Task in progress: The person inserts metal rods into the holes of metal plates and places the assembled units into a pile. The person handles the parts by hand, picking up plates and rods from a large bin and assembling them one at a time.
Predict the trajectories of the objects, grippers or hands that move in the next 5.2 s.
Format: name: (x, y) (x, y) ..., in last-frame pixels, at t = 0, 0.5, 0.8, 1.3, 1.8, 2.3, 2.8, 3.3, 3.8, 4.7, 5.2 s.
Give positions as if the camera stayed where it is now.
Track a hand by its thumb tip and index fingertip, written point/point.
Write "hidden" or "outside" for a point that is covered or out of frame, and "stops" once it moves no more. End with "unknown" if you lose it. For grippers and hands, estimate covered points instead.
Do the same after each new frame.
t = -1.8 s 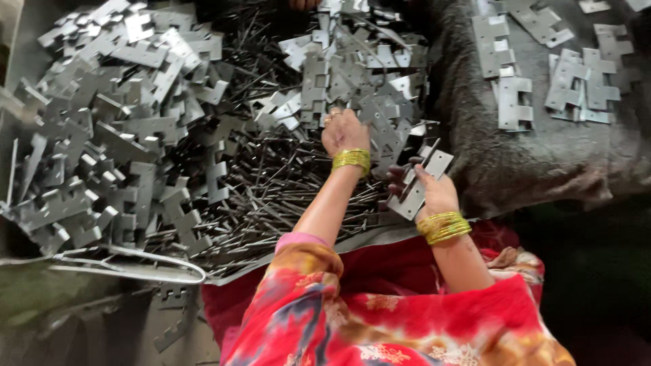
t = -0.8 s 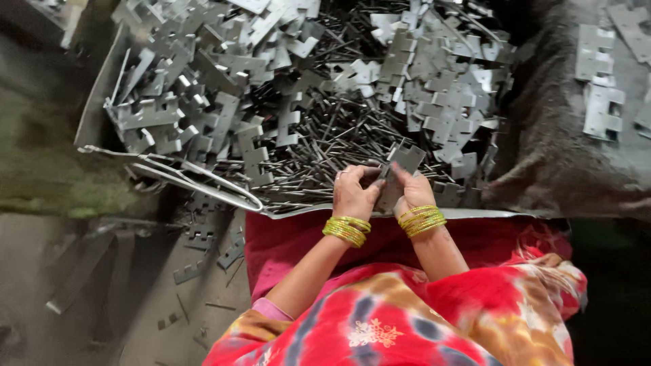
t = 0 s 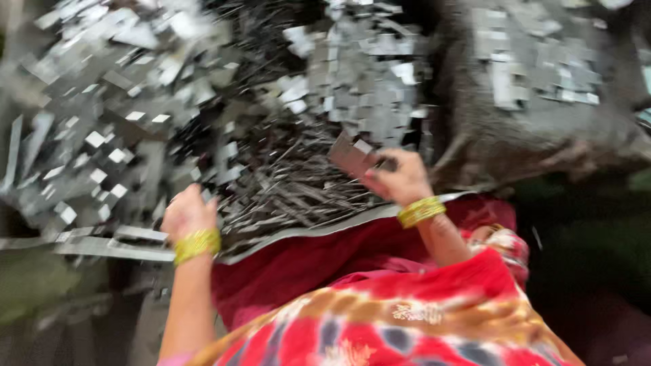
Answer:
notched metal hinge plate: (200, 191) (216, 183) (330, 181) (306, 152) (333, 169) (410, 147) (353, 174) (375, 183) (370, 176) (400, 140) (338, 169)
notched metal hinge plate: hidden hidden hidden hidden hidden hidden (232, 218) (259, 204) (262, 204) (259, 209) (272, 195)
left hand: (217, 199)/(198, 193) (216, 188)/(208, 171) (319, 186)/(304, 168) (239, 212)/(228, 204) (327, 129)/(321, 128) (372, 115)/(355, 119) (215, 223)/(207, 225) (233, 211)/(227, 211) (235, 212)/(228, 212) (242, 209)/(236, 211) (260, 195)/(257, 188)
right hand: (375, 174)/(377, 165) (538, 72)/(564, 66) (353, 167)/(344, 161) (313, 164)/(320, 156) (342, 173)/(339, 171) (408, 152)/(411, 147) (369, 171)/(368, 172) (369, 183)/(374, 184) (368, 179)/(374, 179) (394, 151)/(403, 144) (332, 153)/(321, 156)

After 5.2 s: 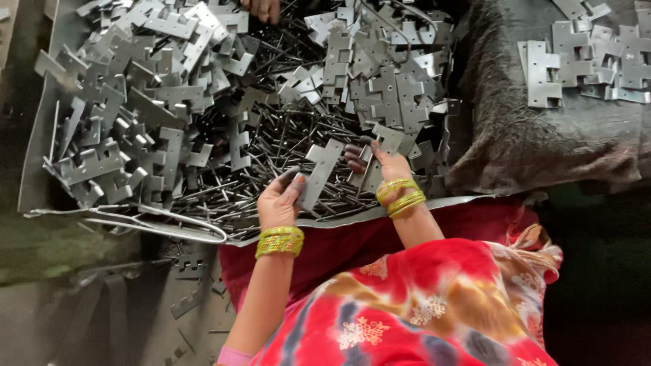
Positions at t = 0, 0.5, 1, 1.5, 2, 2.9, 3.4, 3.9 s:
notched metal hinge plate: (380, 158) (346, 175) (309, 188) (414, 108) (527, 28) (557, 34) (557, 34) hidden
notched metal hinge plate: (319, 174) (336, 178) (307, 192) (411, 105) (525, 26) (554, 34) (554, 34) hidden
notched metal hinge plate: (239, 145) (239, 145) (239, 145) hidden hidden (348, 137) (459, 142) (421, 160)
left hand: (301, 177)/(298, 170) (325, 175)/(321, 166) (311, 198)/(311, 190) (252, 133)/(227, 133) (256, 133)/(231, 131) (293, 177)/(289, 166) (398, 147)/(393, 144) (381, 138)/(368, 123)
right hand: (374, 142)/(362, 144) (372, 153)/(350, 154) (344, 170)/(350, 138) (429, 130)/(434, 116) (523, 44)/(557, 36) (353, 153)/(366, 146) (463, 124)/(447, 130) (417, 160)/(423, 159)

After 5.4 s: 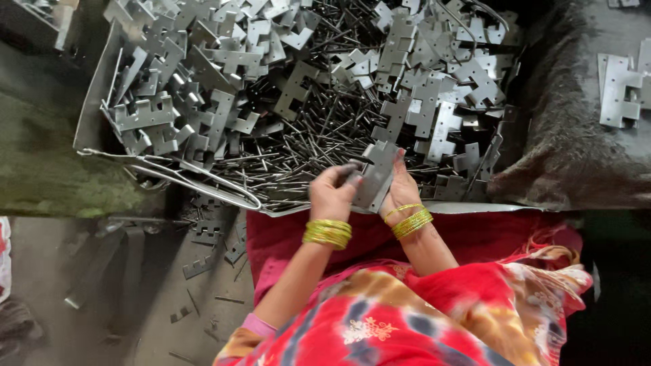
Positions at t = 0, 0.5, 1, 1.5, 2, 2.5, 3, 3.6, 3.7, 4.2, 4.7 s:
notched metal hinge plate: (382, 178) (382, 183) (573, 73) (637, 49) (637, 49) (637, 49) (637, 49) hidden hidden hidden hidden
notched metal hinge plate: (373, 175) (379, 187) (568, 72) (639, 49) (639, 49) (639, 49) (639, 49) hidden hidden hidden hidden
notched metal hinge plate: (295, 89) (295, 89) (291, 96) (424, 135) (399, 160) (467, 181) (410, 176) (373, 176) (378, 180) (598, 66) (647, 52)
notched metal hinge plate: (392, 119) (392, 119) (392, 119) (392, 119) (392, 119) (428, 121) (369, 145) (370, 182) (374, 184) (595, 65) (643, 53)
thin metal rod: hidden hidden hidden hidden hidden (443, 188) (404, 175) hidden hidden hidden hidden
notched metal hinge plate: hidden hidden hidden hidden hidden hidden hidden hidden hidden (295, 108) (400, 161)
left hand: (360, 178)/(353, 166) (360, 185)/(362, 176) (284, 117)/(274, 113) (413, 150)/(415, 149) (363, 135)/(359, 130) (400, 128)/(398, 118) (357, 146)/(354, 134) (362, 177)/(363, 165) (357, 169)/(362, 159) (285, 123)/(274, 118) (378, 159)/(375, 153)
right hand: (402, 153)/(380, 150) (391, 181)/(395, 159) (567, 87)/(588, 84) (442, 148)/(437, 129) (411, 168)/(408, 163) (463, 157)/(452, 156) (407, 158)/(400, 157) (390, 169)/(392, 152) (386, 185)/(384, 174) (589, 80)/(623, 76) (437, 137)/(426, 135)

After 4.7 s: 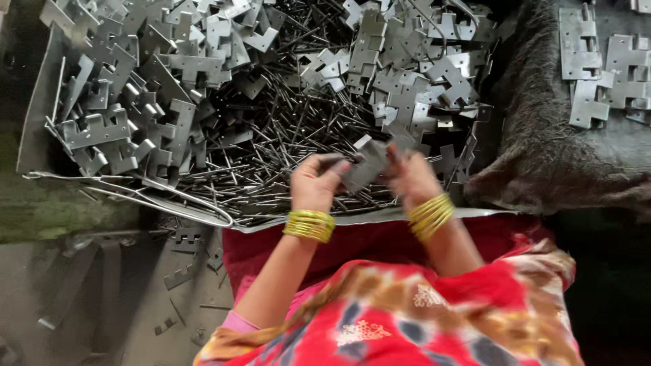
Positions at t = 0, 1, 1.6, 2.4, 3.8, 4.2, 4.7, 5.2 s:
notched metal hinge plate: (366, 165) (503, 161) (354, 191) (295, 176) (604, 64) stops
notched metal hinge plate: hidden hidden (279, 170) (292, 181) (607, 64) stops
thin metal rod: hidden (468, 144) (349, 190) hidden hidden hidden hidden hidden
notched metal hinge plate: (181, 130) (181, 130) (181, 130) (181, 130) (368, 171) (383, 175) (483, 186) (389, 200)
left hand: (343, 164)/(341, 158) (401, 130)/(389, 125) (278, 157)/(275, 151) (303, 193)/(300, 189) (351, 171)/(347, 163) (304, 176)/(303, 170) (403, 129)/(384, 130) (391, 164)/(391, 152)
right hand: (403, 140)/(393, 138) (512, 139)/(503, 138) (352, 169)/(348, 165) (310, 160)/(316, 144) (391, 156)/(380, 153) (396, 163)/(398, 164) (463, 162)/(461, 159) (400, 165)/(377, 164)

